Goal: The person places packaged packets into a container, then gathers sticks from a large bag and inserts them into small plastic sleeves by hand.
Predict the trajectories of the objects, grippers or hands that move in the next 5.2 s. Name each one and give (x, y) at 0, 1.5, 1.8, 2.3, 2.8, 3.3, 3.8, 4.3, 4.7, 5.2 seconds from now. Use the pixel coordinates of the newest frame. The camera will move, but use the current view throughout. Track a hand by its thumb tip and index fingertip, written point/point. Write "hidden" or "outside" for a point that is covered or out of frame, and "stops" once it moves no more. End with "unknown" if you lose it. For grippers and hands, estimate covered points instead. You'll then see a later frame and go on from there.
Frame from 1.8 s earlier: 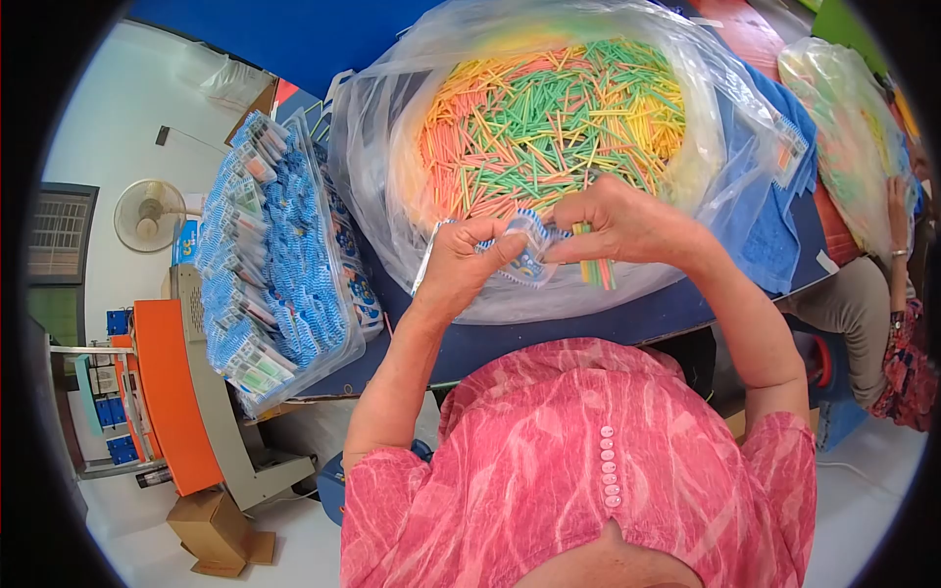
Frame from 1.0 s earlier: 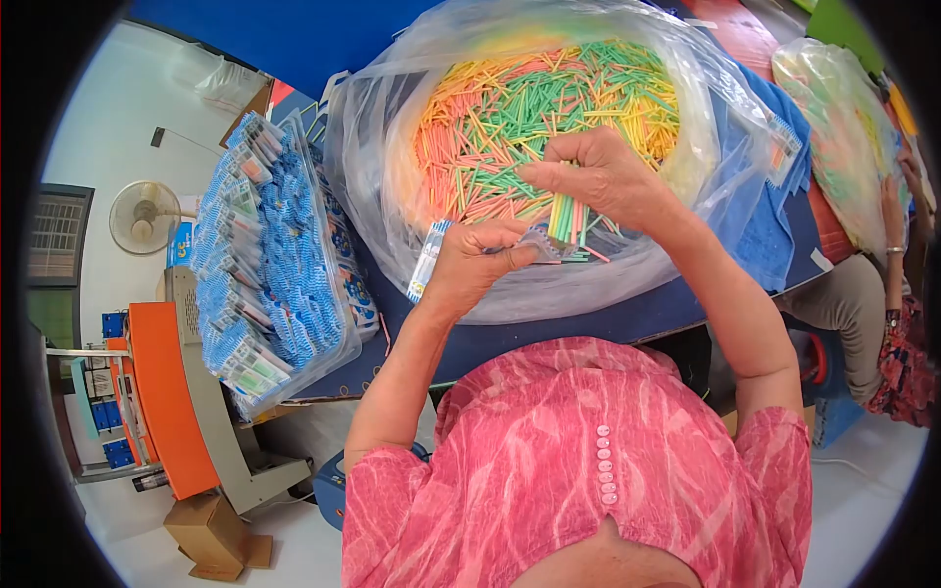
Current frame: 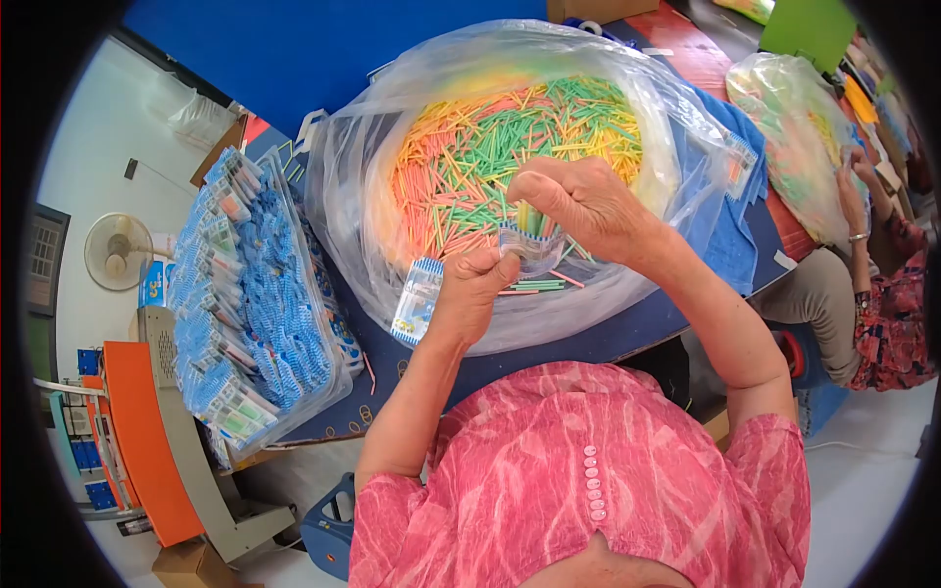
blue-striped plastic sleeve: (529, 250) (739, 173) stops
bunch of colored sticks: hidden hidden (530, 210) (532, 194) (514, 202) (533, 208) (538, 216) (560, 245) (554, 226) (561, 245)
left hand: (522, 257)/(533, 256) (508, 275)/(509, 269) (489, 247)/(494, 243) (517, 154)/(546, 161) (479, 162)/(498, 160) (502, 176)/(523, 171) (516, 177)/(548, 182) (565, 193)/(574, 196) (587, 222)/(580, 220) (450, 305)/(418, 275)
right hand: (519, 192)/(531, 205) (525, 217)/(527, 207) (526, 209)/(531, 198) (527, 197)/(523, 182) (553, 190)/(549, 138) (547, 197)/(541, 173) (567, 175)/(558, 164) (561, 258)/(527, 176) (559, 228)/(549, 194) (557, 239)/(575, 246)

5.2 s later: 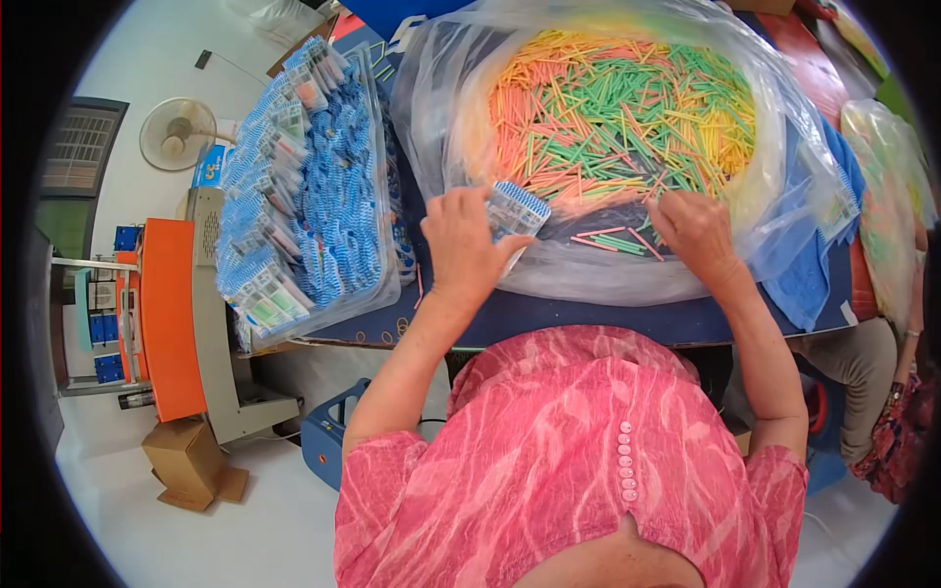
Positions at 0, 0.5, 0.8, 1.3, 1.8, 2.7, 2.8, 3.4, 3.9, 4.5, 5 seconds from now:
blue-striped plastic sleeve: (512, 225) (507, 229) (553, 226) (580, 207) (583, 204) (632, 197) (654, 228) (839, 209) stops
bunch of colored sticks: (657, 210) (656, 208) (637, 250) (664, 211) (683, 228) (650, 202) (677, 233) hidden hidden hidden hidden
left hand: (525, 237)/(502, 197) (475, 209)/(467, 200) (533, 200)/(539, 201) (563, 202)/(571, 207) (574, 208)/(575, 209) (616, 203)/(628, 210) (641, 216)/(646, 215) (635, 178)/(637, 163) (638, 146)/(645, 141) (612, 159)/(619, 146) (613, 135)/(616, 126)
right hand: (654, 203)/(671, 215) (646, 215)/(670, 231) (610, 231)/(640, 232) (648, 213)/(674, 222) (665, 191)/(688, 207) (659, 196)/(668, 188) (707, 219)/(715, 209) (859, 192)/(869, 179) (832, 226)/(846, 209) (810, 245)/(826, 228) (808, 262)/(824, 246)

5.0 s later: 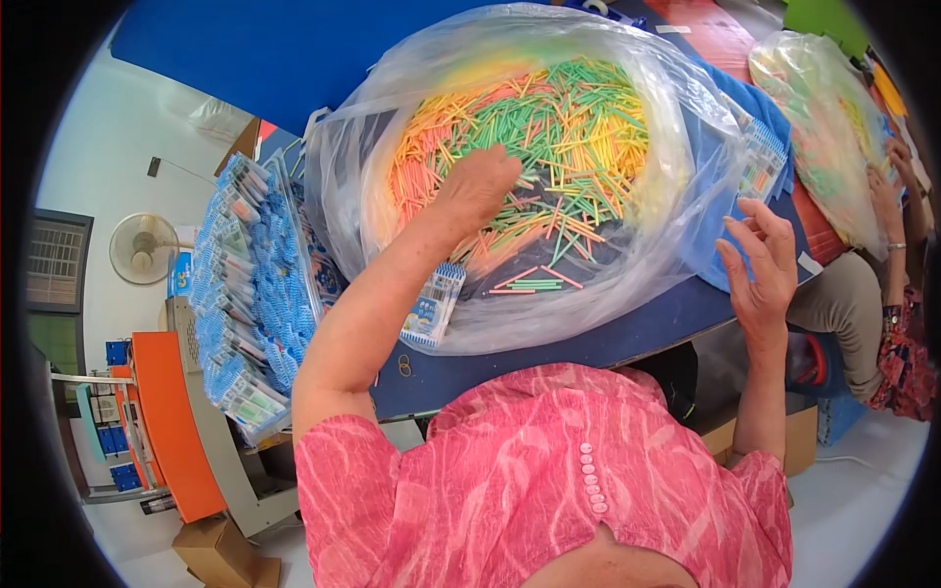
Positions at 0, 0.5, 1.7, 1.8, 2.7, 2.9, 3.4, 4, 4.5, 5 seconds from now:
blue-striped plastic sleeve: (432, 304) (432, 304) (432, 304) (432, 304) (432, 304) (432, 304) (431, 299) (433, 297) (472, 295) (499, 261)
bunch of colored sticks: (515, 176) (491, 146) (534, 258) (529, 260) (551, 250) (558, 260) (555, 243) (559, 249) (527, 302) (563, 247)
left hand: (504, 182)/(504, 172) (492, 117)/(521, 131) (545, 229)/(563, 215) (548, 229)/(564, 213) (577, 266)/(556, 222) (584, 274)/(551, 217) (425, 292)/(391, 269) (405, 289)/(399, 275) (449, 281)/(461, 280) (478, 268)/(483, 270)
right hand: (723, 243)/(733, 221) (576, 182)/(573, 153) (544, 287)/(494, 206) (551, 295)/(498, 212) (529, 259)/(561, 240) (514, 277)/(541, 261) (546, 257)/(566, 259) (552, 253)/(573, 259) (492, 299)/(512, 279) (564, 259)/(578, 252)

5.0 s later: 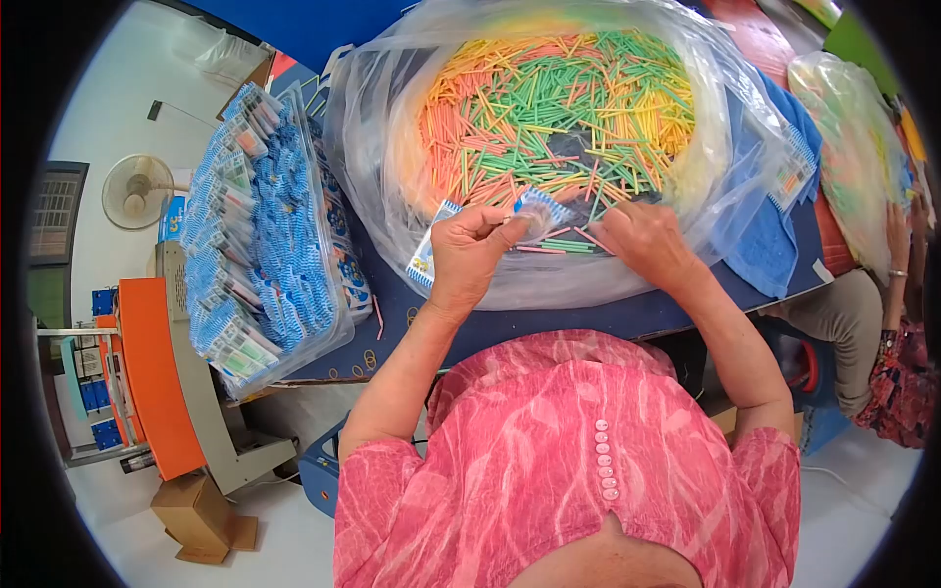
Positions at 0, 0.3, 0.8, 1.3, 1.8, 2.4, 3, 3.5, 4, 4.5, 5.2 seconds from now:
blue-striped plastic sleeve: (540, 215) (555, 223) (566, 227) (606, 228) (794, 174) stops
bunch of colored sticks: (603, 210) (626, 212) (576, 219) hidden hidden hidden hidden hidden hidden hidden hidden
bunch of colored sticks: hidden hidden hidden hidden hidden hidden (611, 99) (543, 132) (535, 172) (505, 176) (551, 199)
left hand: (517, 219)/(521, 222) (535, 233)/(538, 227) (551, 238)/(556, 236) (608, 229)/(618, 220) (552, 202)/(555, 185) (640, 169)/(655, 170) (625, 106)/(619, 108) (551, 105)/(565, 128) (501, 122)/(536, 142) (499, 138)/(526, 147) (562, 167)/(581, 174)
right hand: (602, 222)/(618, 218) (600, 173)/(611, 190) (553, 196)/(568, 185) (659, 236)/(659, 214) (813, 178)/(819, 164) (792, 216)/(805, 200) (748, 188)/(761, 159) (591, 142)/(595, 133) (556, 204)/(566, 217) (590, 196)/(592, 193) (580, 184)/(585, 179)

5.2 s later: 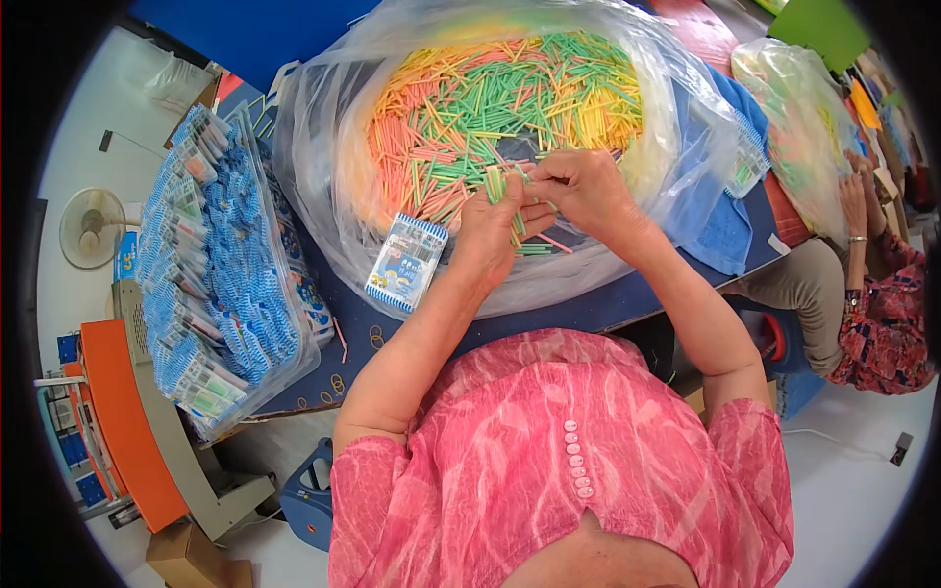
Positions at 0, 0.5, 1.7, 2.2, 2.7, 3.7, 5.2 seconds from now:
blue-striped plastic sleeve: (406, 263) (406, 263) (408, 260) (410, 261) (409, 248) (484, 220) (568, 205)
bunch of colored sticks: (506, 203) (518, 202) (553, 199) (550, 197) (537, 246) (568, 211) (570, 210)
left hand: (515, 170)/(533, 175) (525, 169)/(540, 178) (417, 261)/(379, 237) (383, 253)/(375, 248) (393, 244)/(389, 236) (475, 226)/(476, 236) (539, 220)/(546, 219)
right hand: (533, 185)/(538, 180) (548, 226)/(529, 164) (542, 192)/(564, 200) (543, 196)/(564, 205) (513, 221)/(537, 217) (558, 188)/(571, 191) (578, 215)/(585, 187)

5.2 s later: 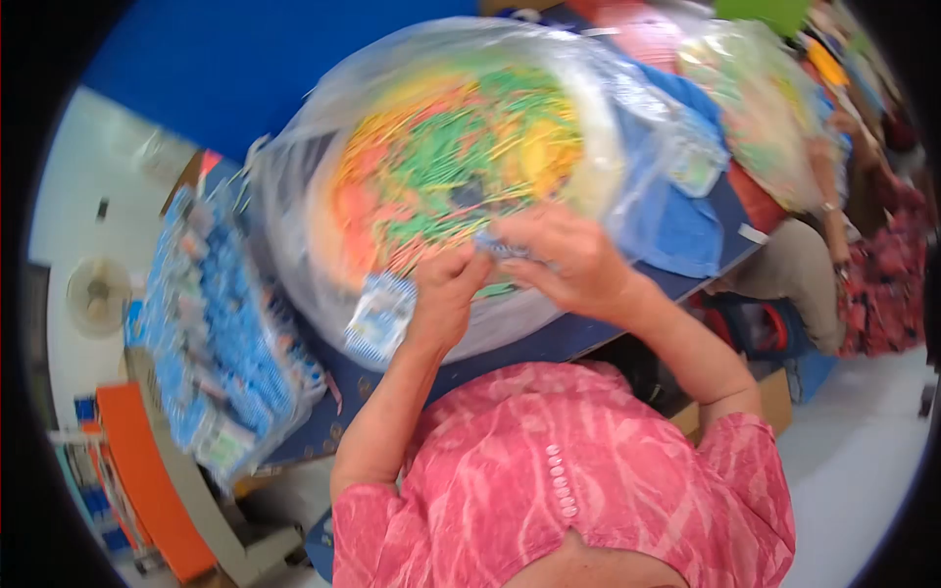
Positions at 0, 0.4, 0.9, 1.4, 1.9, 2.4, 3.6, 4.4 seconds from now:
blue-striped plastic sleeve: (503, 247) (713, 160) (687, 154) stops
bunch of colored sticks: (507, 251) (712, 163) hidden hidden hidden hidden hidden hidden
bunch of colored sticks: hidden hidden hidden hidden (435, 184) (426, 221) (429, 252) (464, 274)
left hand: (486, 264)/(495, 261) (498, 263)/(503, 252) (435, 241)/(436, 223) (450, 244)/(441, 234) (437, 193)/(428, 189) (441, 208)/(449, 224) (436, 218)/(449, 225) (474, 243)/(495, 252)
right hand: (507, 257)/(507, 230) (735, 146)/(740, 137) (689, 172)/(696, 155) (602, 231)/(603, 216) (518, 211)/(515, 189) (478, 179)/(481, 178) (475, 258)/(458, 195) (470, 272)/(448, 219)

